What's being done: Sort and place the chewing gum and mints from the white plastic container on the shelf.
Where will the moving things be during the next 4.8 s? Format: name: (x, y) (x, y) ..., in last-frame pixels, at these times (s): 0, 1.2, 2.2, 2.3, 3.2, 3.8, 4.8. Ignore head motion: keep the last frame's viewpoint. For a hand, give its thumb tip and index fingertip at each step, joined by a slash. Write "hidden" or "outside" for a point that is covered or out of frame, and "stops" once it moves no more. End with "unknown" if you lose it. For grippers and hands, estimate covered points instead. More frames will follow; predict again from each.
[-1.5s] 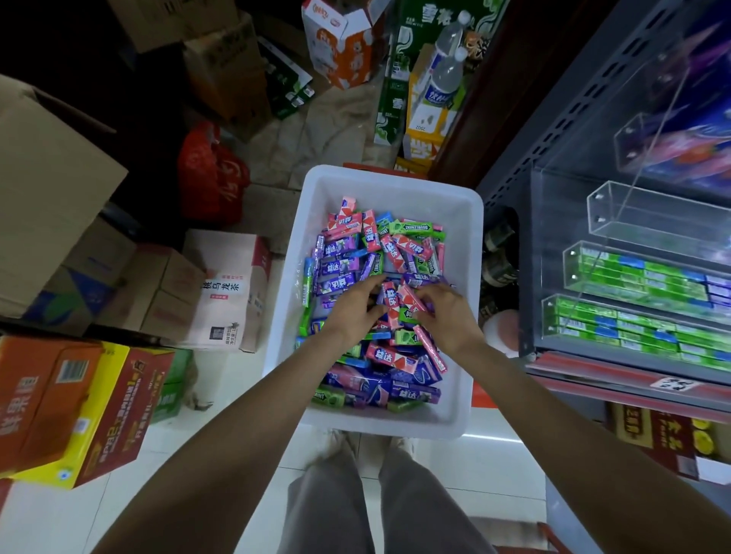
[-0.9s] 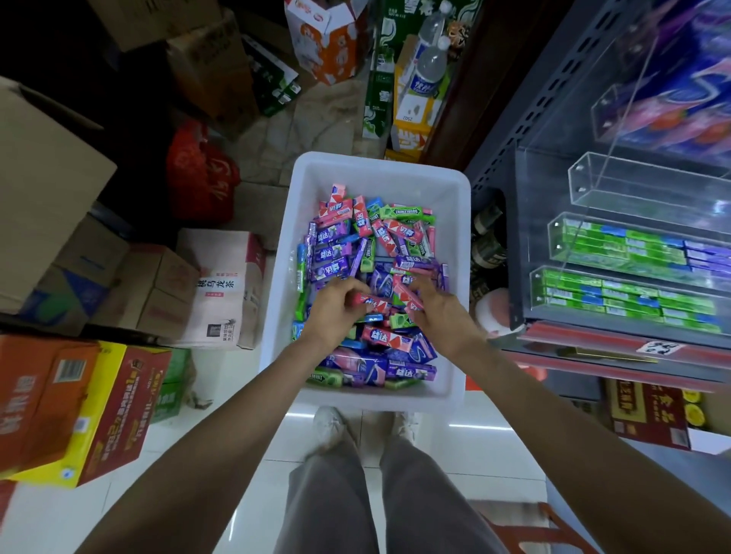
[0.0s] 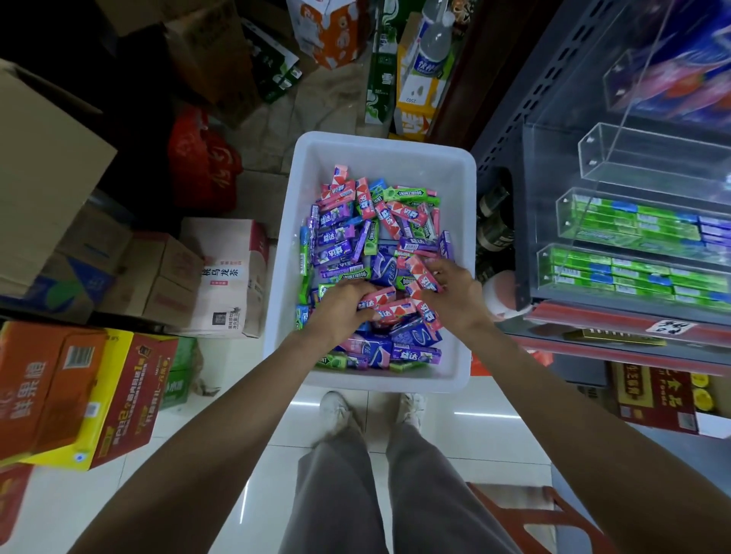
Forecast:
pink gum stick pack: (421, 273) outside outside outside outside outside outside
pink gum stick pack: (425, 311) outside outside outside outside outside outside
pink gum stick pack: (395, 310) outside outside outside outside outside outside
pink gum stick pack: (376, 298) outside outside outside outside outside outside
left hand: (378, 313)/(377, 293) outside outside outside outside outside outside
right hand: (421, 288)/(422, 267) outside outside outside outside outside outside

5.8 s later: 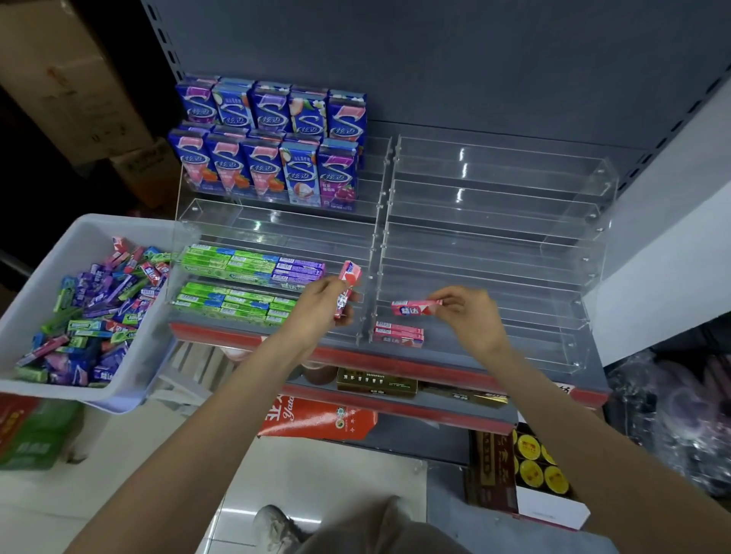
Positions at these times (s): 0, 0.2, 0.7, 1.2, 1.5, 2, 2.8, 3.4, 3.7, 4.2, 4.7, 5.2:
pink gum stick pack: (416, 307) (406, 319) (397, 322) stops
pink gum stick pack: (345, 288) (349, 293) (359, 300) (393, 307) (432, 305) (424, 317) (404, 317) (392, 314) stops
left hand: (349, 282)/(360, 286) (346, 287)/(357, 283) (353, 298)/(362, 286) (386, 307)/(395, 292) (385, 320)/(394, 299) (357, 339)/(392, 308) (362, 341)/(394, 312) (343, 334)/(359, 314) (212, 295)/(219, 283) (47, 326)/(62, 322) (115, 311)/(124, 309) (63, 288)/(64, 282)
right hand: (431, 308)/(426, 302) (422, 319)/(416, 312) (417, 324)/(406, 313) (409, 296)/(406, 278) (443, 308)/(447, 300) (449, 322)/(445, 309) (417, 342)/(415, 314) (378, 318)/(377, 294) (259, 303)/(255, 288) (97, 320)/(103, 315) (130, 303)/(139, 279) (123, 301)/(133, 289)

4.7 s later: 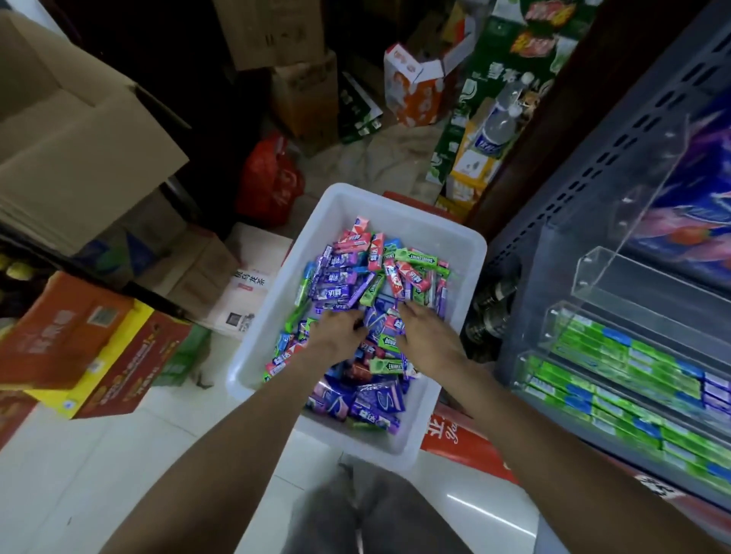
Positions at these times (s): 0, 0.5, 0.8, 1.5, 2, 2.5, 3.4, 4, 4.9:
blue-purple gum box: hidden (339, 299) (328, 295) (328, 287) (413, 213) (717, 276) (643, 219) (628, 224) (643, 273)
blue gum box with pale fruit print: hidden hidden hidden (379, 297) (456, 224) outside (696, 258) (666, 264) (691, 243)
left hand: (366, 325)/(363, 317) (327, 291)/(325, 282) (318, 280)/(316, 267) (315, 271)/(318, 260) (418, 190)/(417, 179) outside (698, 169)/(708, 130) (668, 172)/(687, 139) (679, 261)/(722, 222)
right hand: (396, 327)/(399, 292) (382, 319)/(382, 298) (379, 321)/(383, 284) (385, 303)/(391, 286) (474, 192)/(476, 168) outside outside (711, 259)/(725, 228) (702, 283)/(728, 232)

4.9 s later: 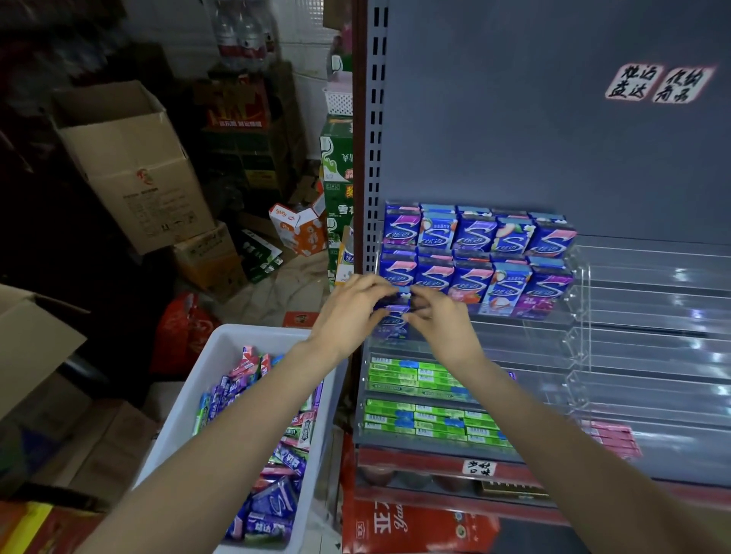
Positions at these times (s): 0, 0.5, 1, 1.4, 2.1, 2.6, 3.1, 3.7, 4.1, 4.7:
blue gum box with pale fruit print: hidden hidden hidden hidden hidden hidden (244, 422) (286, 452) (278, 461) (393, 351)
blue gum box with pink fruit print: hidden hidden hidden hidden (276, 499) (276, 499) (276, 499) (279, 494) (247, 445) (339, 325)
left hand: (387, 307)/(398, 281) (384, 309)/(391, 282) (239, 384)/(244, 370) (216, 470)/(231, 436) (218, 475)/(230, 428) (219, 478)/(228, 430) (244, 460)/(254, 443) (273, 492)/(277, 472) (242, 427)/(228, 423) (326, 307)/(329, 294)
right hand: (404, 315)/(410, 284) (415, 315)/(416, 286) (298, 383)/(293, 374) (250, 461)/(259, 427) (252, 469)/(262, 426) (259, 443)/(265, 426) (281, 415)/(276, 405) (321, 448)/(326, 407) (320, 431)/(333, 425) (415, 349)/(420, 338)

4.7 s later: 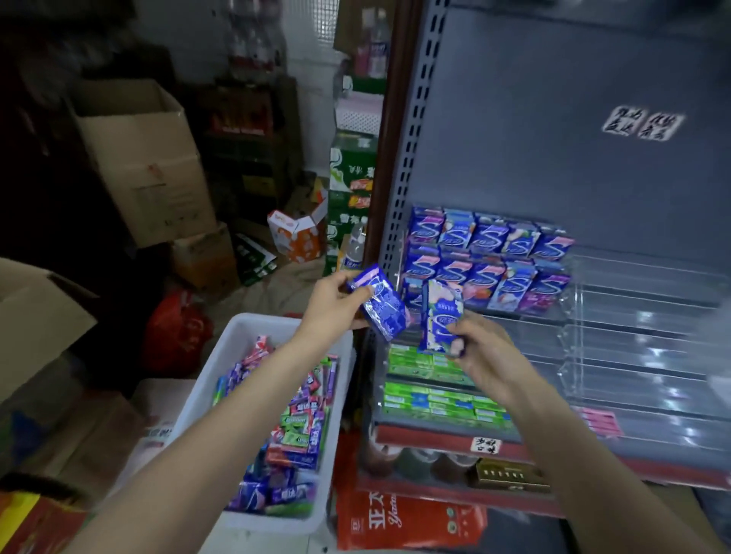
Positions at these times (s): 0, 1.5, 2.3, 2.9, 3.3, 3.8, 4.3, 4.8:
blue gum box with pale fruit print: (442, 316) (466, 294) (449, 302) (453, 294) stops
blue gum box with pink fruit print: (380, 303) (406, 287) (412, 288) (494, 287) (454, 312) (449, 314) stops
left hand: (368, 288)/(370, 277) (400, 269)/(397, 254) (408, 271)/(402, 258) (433, 292)/(440, 269) (418, 311)/(432, 279) (426, 306)/(432, 280) (281, 372)/(279, 365) (245, 399)/(249, 368)
right hand: (444, 327)/(450, 317) (476, 295)/(468, 276) (453, 295)/(447, 276) (488, 294)/(485, 284) (458, 315)/(465, 293) (460, 313)/(473, 289) (338, 368)/(333, 357) (285, 396)/(294, 365)

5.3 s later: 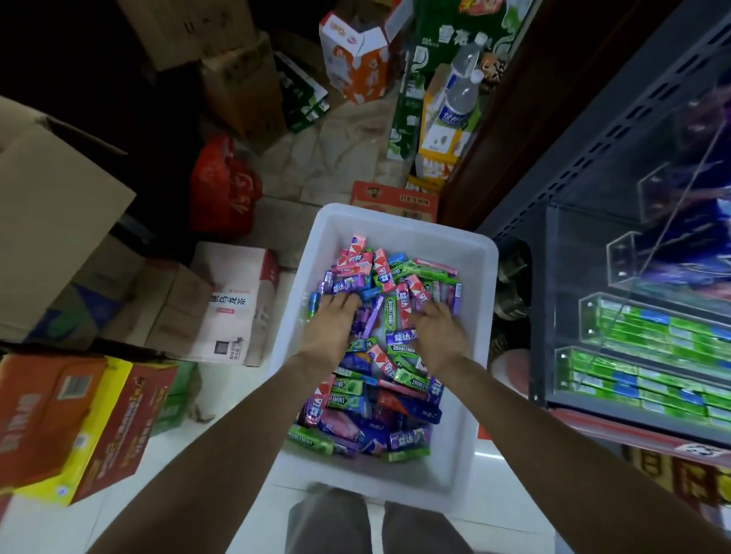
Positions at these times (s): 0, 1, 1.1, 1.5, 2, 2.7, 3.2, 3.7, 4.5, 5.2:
purple gum stick pack: hidden (369, 329) (376, 323) (395, 307) (613, 337) outside outside outside outside outside
purple gum stick pack: hidden (371, 303) (374, 301) (410, 289) (656, 327) outside outside outside outside outside
bunch of purple gum stick packs: hidden (359, 312) (362, 314) (377, 308) (541, 320) outside outside outside outside outside
left hand: (345, 326)/(355, 291) (371, 315)/(362, 294) (369, 310)/(362, 297) (384, 280)/(389, 291) (578, 302)/(576, 312) outside outside outside outside outside
right hand: (418, 336)/(409, 309) (371, 315)/(366, 308) (370, 312)/(365, 303) (395, 296)/(392, 281) (607, 332)/(606, 321) outside outside outside outside outside

